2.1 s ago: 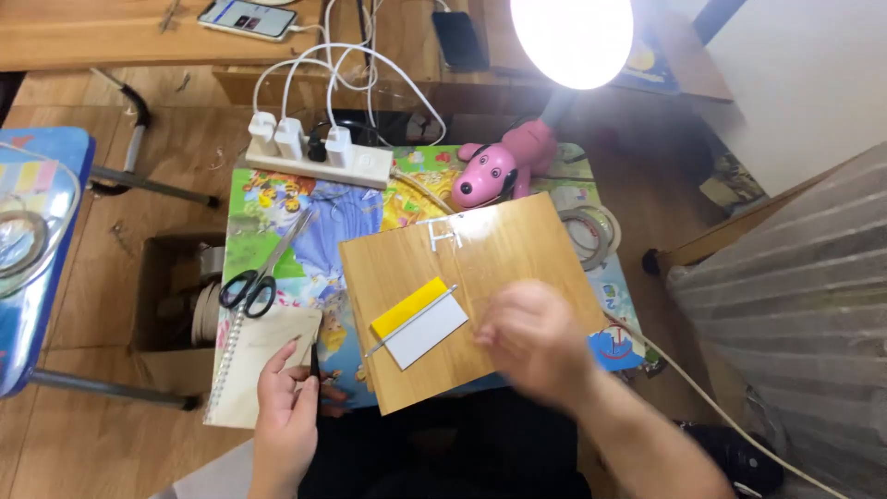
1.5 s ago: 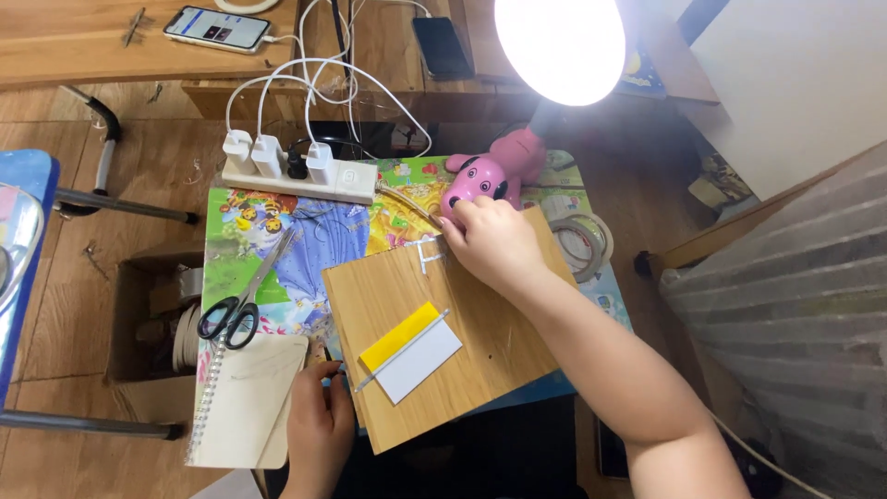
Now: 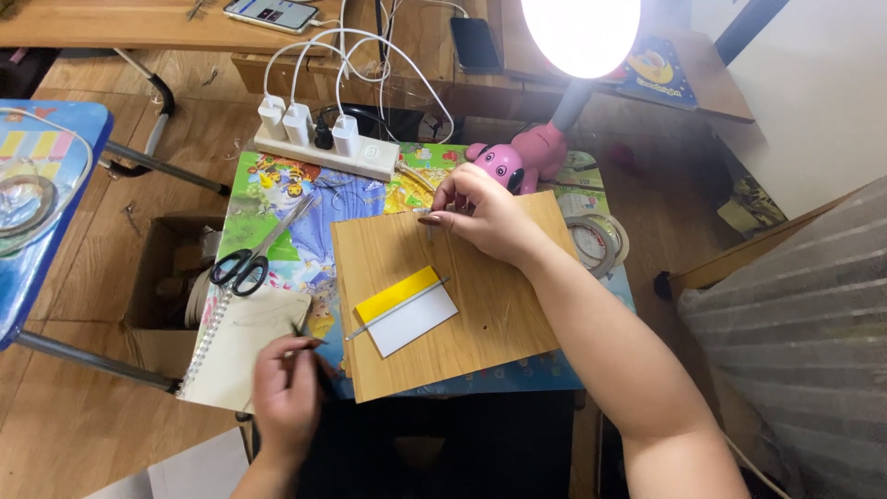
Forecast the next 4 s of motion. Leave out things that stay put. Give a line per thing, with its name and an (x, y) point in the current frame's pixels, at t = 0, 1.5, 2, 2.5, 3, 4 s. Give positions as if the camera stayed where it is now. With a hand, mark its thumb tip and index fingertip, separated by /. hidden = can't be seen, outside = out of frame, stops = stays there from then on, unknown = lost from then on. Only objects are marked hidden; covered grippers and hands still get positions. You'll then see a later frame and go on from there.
black tweezers: (304, 347) (509, 172) (558, 312) (588, 239) (695, 404) (657, 387)
left hand: (305, 353)/(307, 345) (353, 178)/(352, 177) (370, 228)/(371, 224) (367, 217)/(375, 213) (279, 230)/(277, 208) (203, 337)/(213, 356)
right hand: (430, 217)/(438, 211) (468, 172)/(464, 162) (538, 300)/(533, 278) (546, 223)/(550, 188) (695, 375)/(674, 358) (640, 360)/(651, 373)

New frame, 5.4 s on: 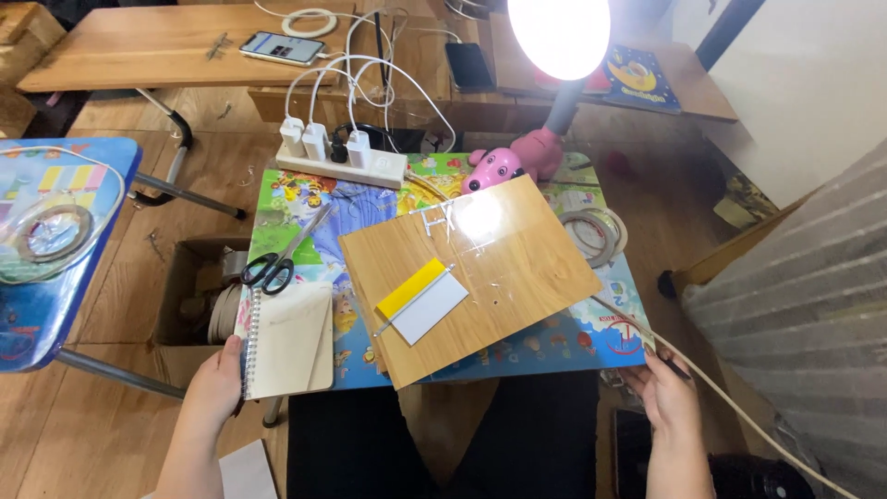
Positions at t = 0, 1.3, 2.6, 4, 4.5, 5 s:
black tweezers: (671, 366) (678, 372) (583, 211) (679, 350) (588, 330) (595, 325)
glossy wooden board: (466, 276) (466, 276) (464, 262) (456, 246) stops
left hand: (232, 336)/(251, 365) (228, 333)/(243, 350) (430, 381)/(359, 272) (273, 351)/(315, 312) unknown
right hand: (645, 352)/(659, 361) (648, 356)/(665, 366) (560, 196)/(572, 210) (669, 320)/(680, 317) (589, 348)/(589, 329) (606, 350)/(599, 324)

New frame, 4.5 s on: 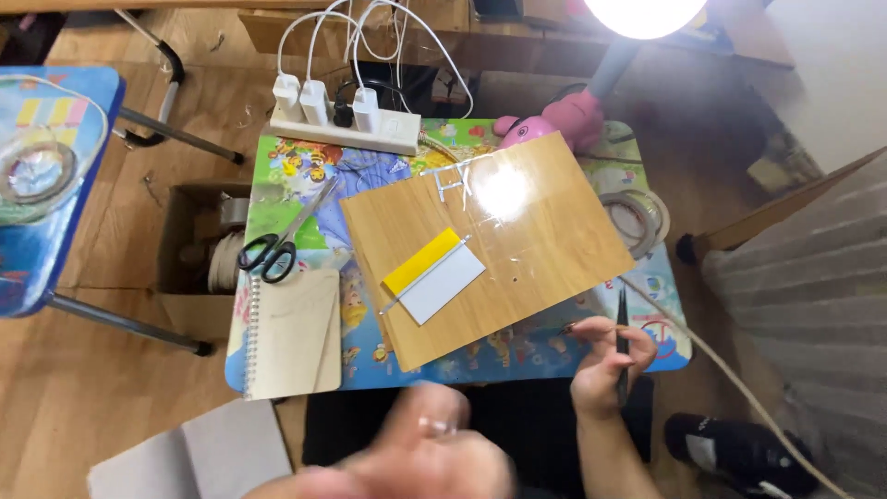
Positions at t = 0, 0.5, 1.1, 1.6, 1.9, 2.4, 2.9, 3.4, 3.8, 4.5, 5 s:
black tweezers: (622, 340) (631, 337) (628, 353) (603, 230) (530, 172) (512, 183) (522, 186) (509, 210) (508, 210) (503, 219) (565, 201)
right hand: (623, 363)/(622, 336) (644, 369)/(635, 334) (626, 359)/(630, 336) (571, 231)/(567, 203) (487, 172)/(484, 160) (476, 179)/(480, 162) (480, 177)/(488, 164) (472, 195)/(480, 176) (470, 198)/(480, 177) (468, 202)/(478, 185) (516, 199)/(537, 170)

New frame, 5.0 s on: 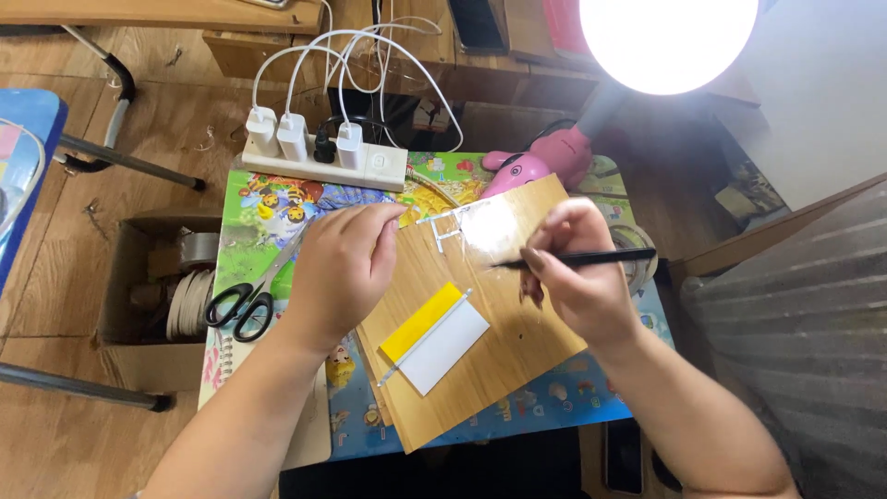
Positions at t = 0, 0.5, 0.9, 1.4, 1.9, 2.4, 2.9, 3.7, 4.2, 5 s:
black tweezers: (579, 259) (581, 310) (570, 306) (502, 313) (498, 311) (499, 312) (497, 312) (498, 314) (541, 299) (504, 294)
left hand: (390, 225)/(405, 211) (482, 326)/(478, 336) (462, 284)/(454, 294) (407, 262)/(416, 216) (403, 309)/(422, 233) (405, 314)/(421, 232) (411, 329)/(424, 232) (416, 358)/(429, 239) (421, 356)/(428, 237) (426, 338)/(425, 234)
right hand: (526, 255)/(547, 224) (530, 311)/(550, 286) (529, 309)/(544, 284) (462, 335)/(468, 314) (456, 334)/(466, 309) (456, 336)/(468, 312) (456, 336)/(467, 312) (457, 337)/(465, 312) (500, 307)/(510, 285) (467, 280)/(474, 254)

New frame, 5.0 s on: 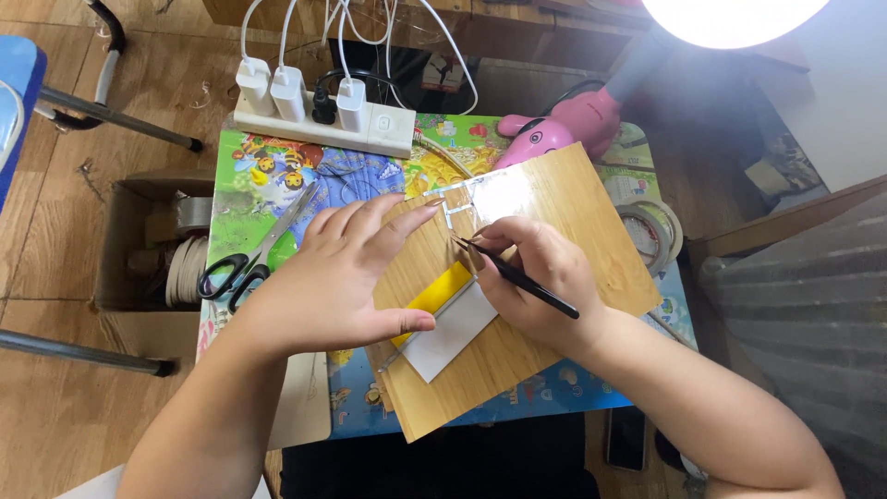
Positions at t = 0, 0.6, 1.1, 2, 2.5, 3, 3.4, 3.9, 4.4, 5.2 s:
black tweezers: (520, 279) (535, 263) (527, 266) (523, 264) (539, 291) (523, 326) stops
left hand: (432, 323)/(433, 209) (432, 323)/(433, 209) (433, 323)/(434, 210) (433, 324)/(435, 208) (407, 288)/(430, 207) (402, 289)/(429, 206) (402, 288)/(432, 203) (403, 290)/(431, 205) (420, 317)/(435, 207) (432, 337)/(439, 210)
right hand: (479, 262)/(487, 234) (492, 249)/(499, 230) (489, 253)/(495, 224) (485, 251)/(487, 232) (491, 302)/(495, 275) (480, 339)/(485, 309) (481, 343)/(485, 313) (483, 343)/(484, 314) (485, 343)/(484, 315) (482, 343)/(489, 306)

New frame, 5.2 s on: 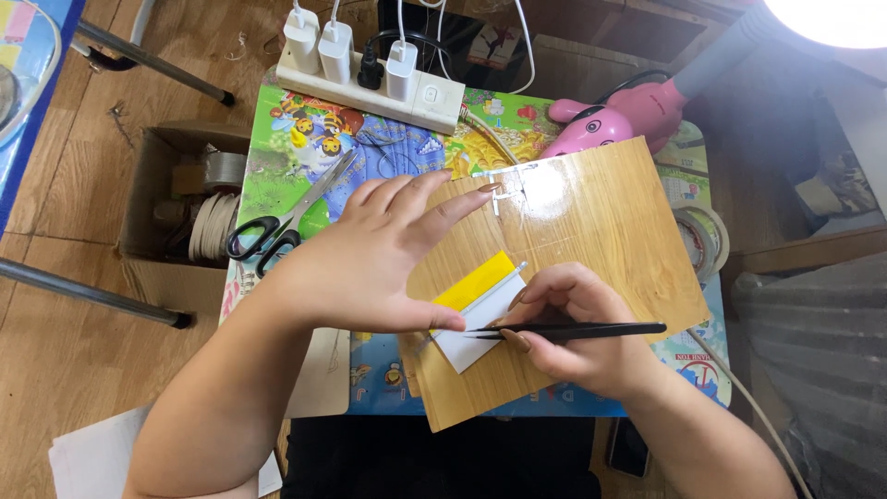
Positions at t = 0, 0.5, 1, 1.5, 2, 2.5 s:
black tweezers: (565, 331) (543, 334) (551, 333) (551, 334) stops
right hand: (516, 340)/(527, 302) (496, 342)/(500, 317) (503, 340)/(508, 313) (505, 341)/(510, 306) (501, 337)/(510, 307) (509, 339)/(514, 307)

